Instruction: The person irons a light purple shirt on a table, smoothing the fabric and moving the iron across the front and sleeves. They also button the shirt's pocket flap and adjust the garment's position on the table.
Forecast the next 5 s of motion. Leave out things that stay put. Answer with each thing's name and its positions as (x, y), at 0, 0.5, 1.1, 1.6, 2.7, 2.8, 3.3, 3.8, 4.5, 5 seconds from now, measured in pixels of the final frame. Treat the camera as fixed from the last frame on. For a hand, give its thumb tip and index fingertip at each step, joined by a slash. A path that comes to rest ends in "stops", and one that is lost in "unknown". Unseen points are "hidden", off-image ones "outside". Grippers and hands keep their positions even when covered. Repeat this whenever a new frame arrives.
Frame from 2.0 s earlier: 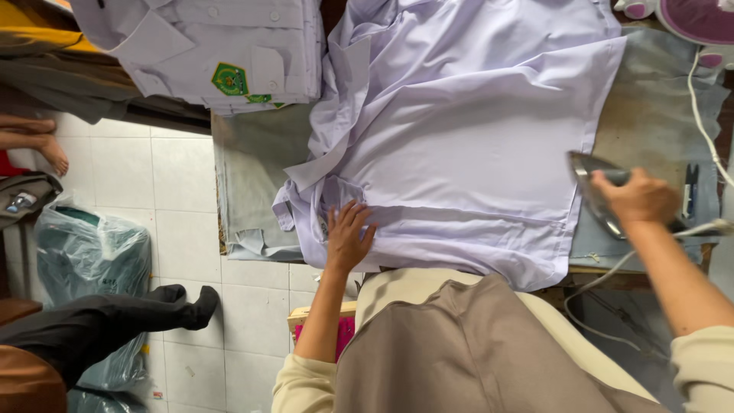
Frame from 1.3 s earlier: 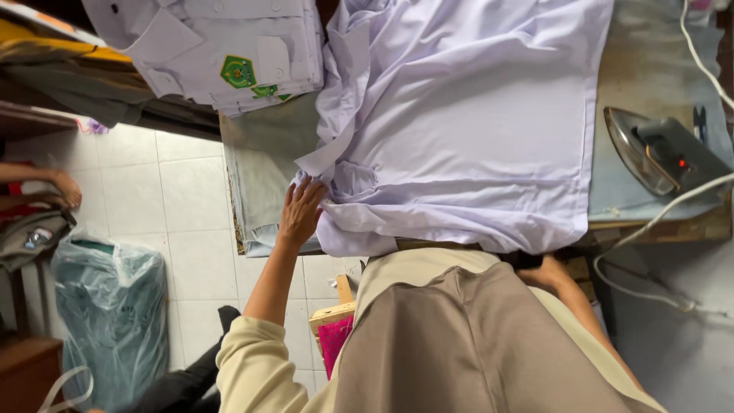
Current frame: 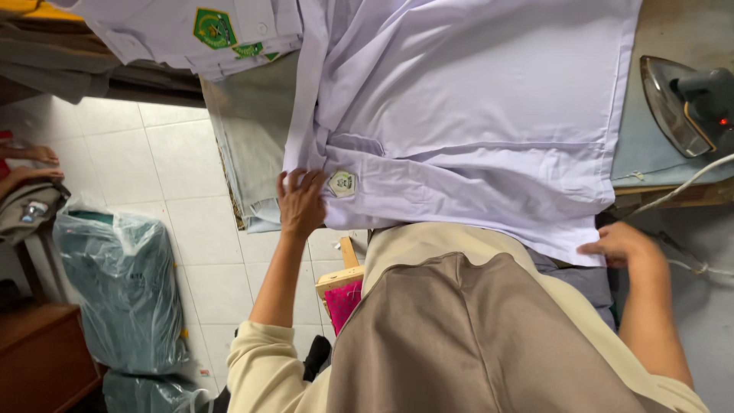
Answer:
light purple shirt: (464, 120) (467, 113) (466, 117) (467, 112) (474, 40) (475, 39) (472, 56) (461, 99) (471, 99) (468, 85)
left hand: (315, 198)/(328, 173) (391, 197)/(395, 193) (385, 216)/(401, 202) (316, 153)/(272, 140) (296, 117)/(285, 109) (310, 146)/(286, 149) (314, 165)/(316, 167) (313, 212)/(303, 219) (340, 137)/(320, 114) (319, 104)/(306, 101)
right hand: (579, 251)/(595, 249) (465, 165)/(463, 157) (478, 152)/(479, 151) (551, 238)/(577, 217) (631, 92)/(633, 92) (633, 123)/(645, 129) (625, 136)/(625, 143) (631, 172)/(647, 172) (632, 208)/(626, 211) (574, 127)/(575, 126)

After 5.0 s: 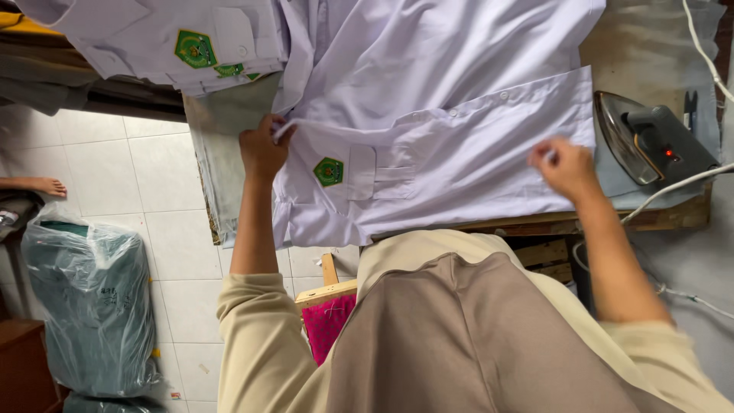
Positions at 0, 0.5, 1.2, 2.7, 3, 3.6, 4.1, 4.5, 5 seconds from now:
light purple shirt: (436, 115) (437, 99) (442, 94) (435, 107) (439, 117) (438, 109) (437, 105) (443, 105) (438, 97)
left hand: (295, 127)/(283, 124) (302, 116)/(261, 91) (287, 110)/(264, 90) (284, 193)/(281, 207) (292, 204)/(290, 217) (290, 164)/(270, 163) (266, 159)/(263, 164) (365, 158)/(361, 149) (383, 149)/(348, 97)
right hand: (533, 157)/(534, 155) (560, 41)/(566, 43) (614, 25)/(614, 27) (590, 179)/(593, 197) (603, 190)/(604, 201) (559, 152)/(558, 143) (571, 96)/(588, 67) (557, 106)/(569, 78) (637, 109)/(669, 118)

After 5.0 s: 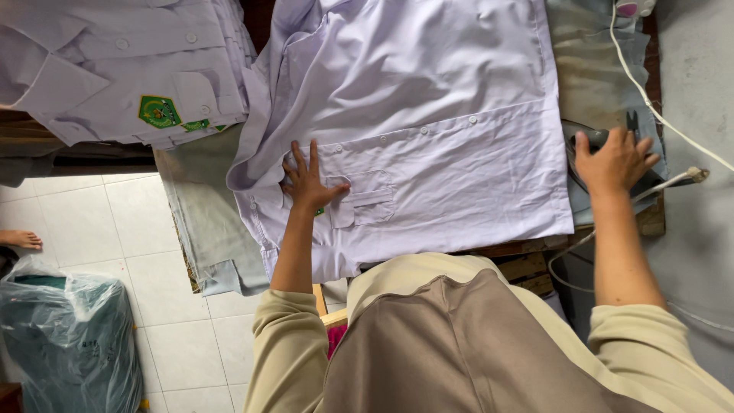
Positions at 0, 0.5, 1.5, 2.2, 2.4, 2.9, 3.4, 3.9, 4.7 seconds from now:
light purple shirt: (407, 132) (407, 132) (407, 132) (407, 132) (407, 132) (407, 132) (407, 132) (407, 132) (404, 165)
dark gray electric iron: (608, 158) (562, 187) (498, 160) (550, 151) (552, 137) (547, 186) (551, 210) (522, 204) (525, 191)
left hand: (351, 187)/(312, 141) (342, 169)/(333, 144) (342, 152)/(332, 148) (344, 152)/(333, 147) (339, 156)/(328, 135) (358, 188)/(349, 164) (394, 252)/(394, 221) (378, 271)/(384, 242) (450, 239)/(447, 239)
right hand: (581, 134)/(610, 141) (553, 163)/(582, 177) (488, 138)/(515, 143) (547, 128)/(578, 135) (549, 111)/(580, 116) (523, 196)/(551, 186) (532, 219)/(562, 212) (499, 209)/(530, 205) (509, 182)/(541, 189)

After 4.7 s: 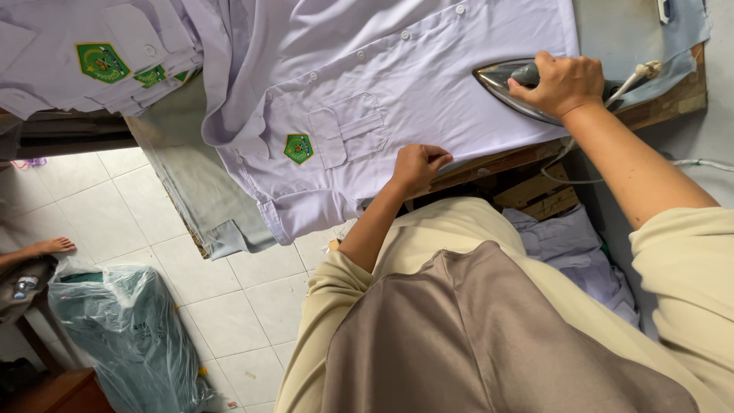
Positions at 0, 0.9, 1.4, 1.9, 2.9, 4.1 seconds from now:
light purple shirt: (390, 86) (386, 51) stops
dark gray electric iron: (533, 89) (485, 112) (452, 50) (442, 82) (442, 60) (395, 82)
left hand: (451, 157)/(449, 158) (343, 306)/(328, 284) (298, 225)/(302, 234) (280, 174)/(252, 149) stops
right hand: (511, 78)/(550, 77) (454, 115)/(484, 105) (431, 19)/(466, 13) (426, 64)/(461, 59) (433, 37)/(466, 35) (383, 60)/(412, 60)

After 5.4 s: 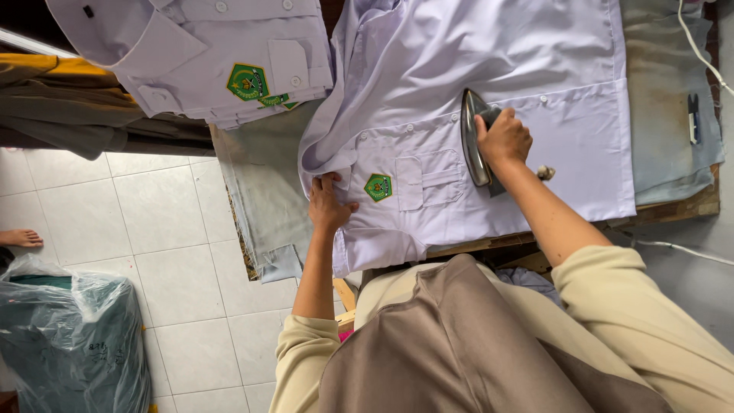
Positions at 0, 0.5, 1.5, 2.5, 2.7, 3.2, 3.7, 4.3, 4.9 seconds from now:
dark gray electric iron: (484, 140) (519, 150) (550, 128) (609, 130) (623, 106) (635, 120) (598, 148) (567, 176) (438, 145)
left hand: (358, 208)/(337, 181) (359, 207)/(338, 180) (360, 205)/(339, 179) (357, 207)/(334, 181) (353, 208)/(332, 182) (355, 207)/(333, 182) (356, 206)/(334, 180) (358, 206)/(338, 179) (383, 150)/(384, 144)
right hand: (476, 118)/(504, 122) (510, 133)/(542, 134) (539, 114)/(568, 115) (603, 116)/(635, 119) (621, 82)/(651, 91) (620, 109)/(656, 109) (584, 163)/(602, 153) (554, 166)/(585, 169) (427, 126)/(454, 125)

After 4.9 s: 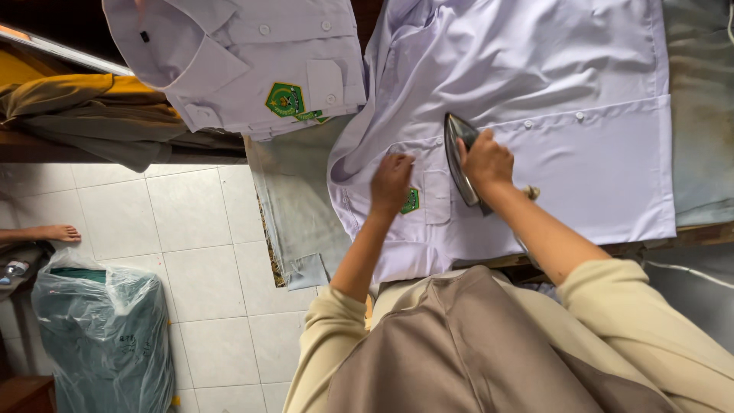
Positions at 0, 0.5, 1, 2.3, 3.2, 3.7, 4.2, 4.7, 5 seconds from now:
dark gray electric iron: (468, 161) (480, 184) (474, 189) (477, 188) (477, 162) (482, 171) (470, 159) (432, 194) (423, 171)
left hand: (413, 165)/(414, 159) (442, 170)/(436, 167) (404, 172)/(403, 174) (408, 152)/(399, 142) (435, 149)/(434, 146) (425, 147)/(422, 152) (359, 363)/(351, 367) (324, 294)/(324, 284) (370, 203)/(362, 177)
right hand: (458, 142)/(485, 141) (472, 168)/(501, 172) (466, 179)/(492, 181) (466, 176)/(491, 178) (470, 146)/(496, 151) (473, 157)/(499, 160) (461, 139)/(487, 139) (423, 183)/(447, 180) (412, 152)/(436, 150)

